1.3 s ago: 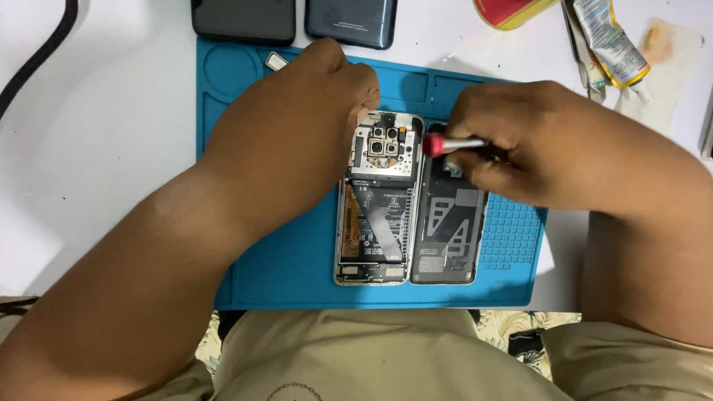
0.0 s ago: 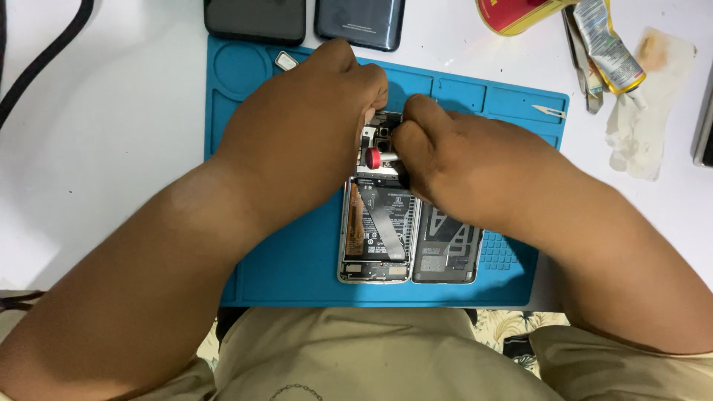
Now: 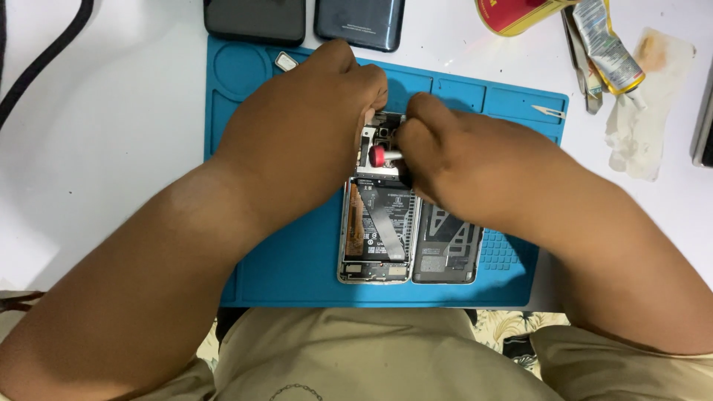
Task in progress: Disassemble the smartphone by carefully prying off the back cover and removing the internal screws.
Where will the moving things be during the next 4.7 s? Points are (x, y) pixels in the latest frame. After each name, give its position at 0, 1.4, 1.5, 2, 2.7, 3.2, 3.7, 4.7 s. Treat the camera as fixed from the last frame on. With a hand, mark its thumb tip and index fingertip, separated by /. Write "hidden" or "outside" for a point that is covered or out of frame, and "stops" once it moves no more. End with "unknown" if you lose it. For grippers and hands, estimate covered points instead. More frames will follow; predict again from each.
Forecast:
precision screwdriver with red cap: (397, 156) (453, 149) (452, 151) (425, 124) (446, 126) (434, 143) (443, 135) (509, 113)
left hand: (343, 116)/(361, 125) (360, 102)/(366, 117) (358, 106)/(367, 121) (356, 105)/(366, 117) (361, 103)/(369, 116) (358, 107)/(364, 123) (359, 101)/(365, 125) (359, 109)/(372, 114)
right hand: (419, 170)/(427, 157) (446, 157)/(424, 146) (441, 161)/(423, 153) (431, 139)/(445, 132) (438, 140)/(438, 123) (447, 127)/(429, 117) (451, 129)/(430, 118) (476, 136)/(520, 67)

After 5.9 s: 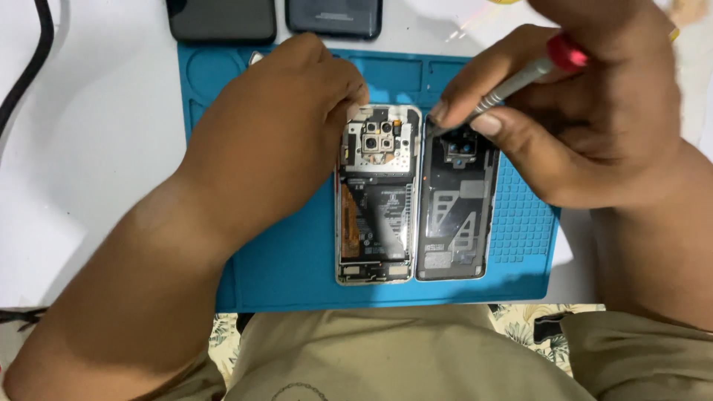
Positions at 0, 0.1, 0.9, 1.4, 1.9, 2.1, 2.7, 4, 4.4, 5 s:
precision screwdriver with red cap: (513, 85) (499, 116) (379, 255) (436, 215) (418, 227) (507, 72) (500, 60) (604, 38) (553, 60) (507, 101)
left hand: (341, 97)/(350, 114) (335, 99)/(353, 109) (337, 107)/(350, 118) (336, 97)/(351, 117) (340, 99)/(354, 104) (335, 99)/(346, 121) (342, 96)/(350, 117) outside (251, 65)/(271, 47) (394, 103)/(409, 111)
right hand: (485, 115)/outside (475, 139)/(497, 14) (387, 271)/(357, 243) (432, 248)/(409, 233) (420, 253)/(391, 217) (477, 95)/(535, 3) (467, 87)/(530, 18) (577, 59)/(612, 55) (523, 79)/(570, 79) (435, 145)/(431, 118)

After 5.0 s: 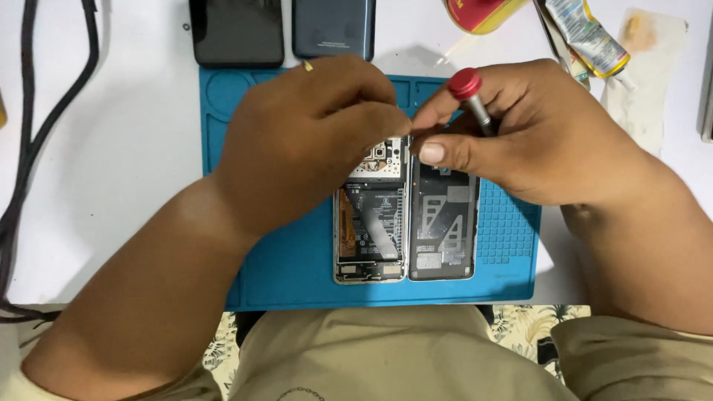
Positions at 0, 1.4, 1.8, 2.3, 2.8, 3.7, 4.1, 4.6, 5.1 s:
precision screwdriver with red cap: (479, 111) (478, 101) (481, 82) (469, 99) (427, 99) (409, 99) (393, 107) (369, 110) (349, 117)
left hand: (385, 113)/(396, 118) (383, 99)/(379, 81) (384, 102)/(378, 90) (345, 118)/(338, 129) (323, 113)/(307, 149) (308, 119)/(308, 154) (305, 124)/(307, 154) (312, 121)/(318, 146) (313, 118)/(307, 147)
right hand: (420, 150)/(417, 127) (438, 118)/(430, 109) (448, 99)/(461, 106) (432, 119)/(445, 43) (416, 120)/(444, 30) (399, 120)/(436, 14) (394, 130)/(404, 39) (360, 134)/(373, 58) (357, 128)/(326, 89)

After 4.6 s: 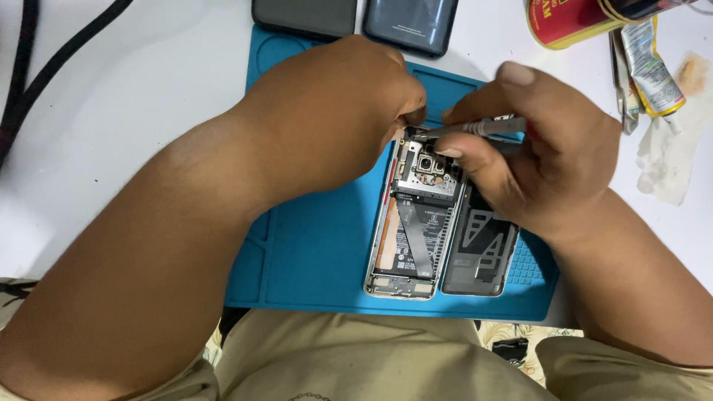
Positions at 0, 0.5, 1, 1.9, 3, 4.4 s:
precision screwdriver with red cap: (477, 128) (459, 133) (472, 130) (478, 134) (507, 116) (535, 103)
left hand: (380, 116)/(379, 144) (379, 111)/(368, 144) (387, 116)/(368, 146) (395, 122)/(401, 141) (396, 120)/(385, 140) (395, 120)/(409, 126)
right hand: (449, 148)/(513, 74) (456, 144)/(451, 98) (461, 138)/(479, 78) (462, 170)/(479, 98) (488, 130)/(553, 32) (510, 128)/(519, 118)

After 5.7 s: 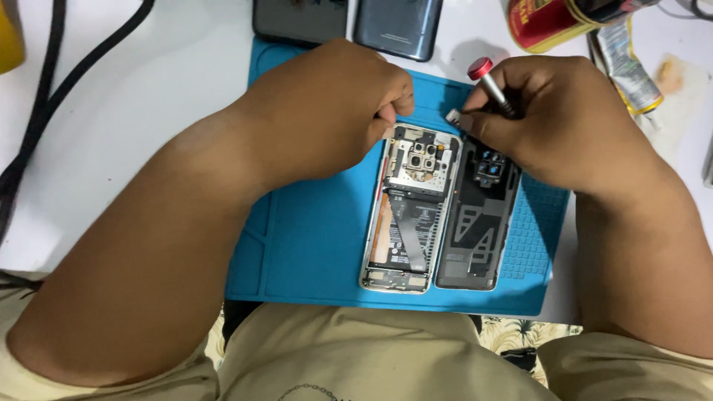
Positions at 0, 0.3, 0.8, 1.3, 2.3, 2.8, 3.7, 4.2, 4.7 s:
precision screwdriver with red cap: (496, 92) (501, 91) (517, 92) (600, 25) (462, 119) (466, 118) (436, 134) (437, 130) (449, 128)
left hand: (383, 121)/(402, 110) (382, 113)/(397, 117) (384, 119)/(397, 126) (387, 125)/(391, 122) (374, 125)/(380, 127) (378, 126)/(386, 124) stops
right hand: (462, 118)/(473, 116) (469, 113)/(473, 109) (492, 98)/(500, 77) (584, 32)/outside (450, 138)/(494, 43) (455, 136)/(503, 43) (416, 164)/(427, 99) (434, 134)/(441, 95) (444, 137)/(456, 79)

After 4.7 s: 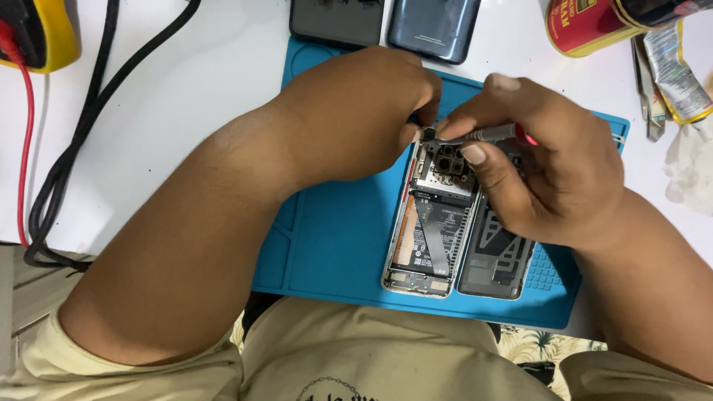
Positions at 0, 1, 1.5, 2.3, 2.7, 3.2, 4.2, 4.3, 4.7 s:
precision screwdriver with red cap: (485, 135) (482, 143) (587, 67) (533, 109) (451, 160) (498, 129) (537, 159) (503, 170) (478, 184)
small rectangular metal piece: (496, 119) (496, 119) (496, 119) (487, 127) (424, 134) (445, 124) (499, 122) stops
left hand: (413, 132)/(418, 131) (413, 132)/(421, 127) (406, 130)/(412, 134) (404, 134)/(412, 134) (401, 132)/(406, 130) (399, 138)/(410, 128) (395, 135)/(402, 129) (395, 135)/(408, 126) (401, 137)/(415, 124)
right hand: (477, 144)/(495, 86) (474, 150)/(481, 108) (584, 80)/(582, 19) (497, 133)/(518, 119) (456, 149)/(435, 139) (469, 127)/(469, 125) (494, 166)/(494, 135) (470, 186)/(491, 111) (459, 202)/(497, 134)

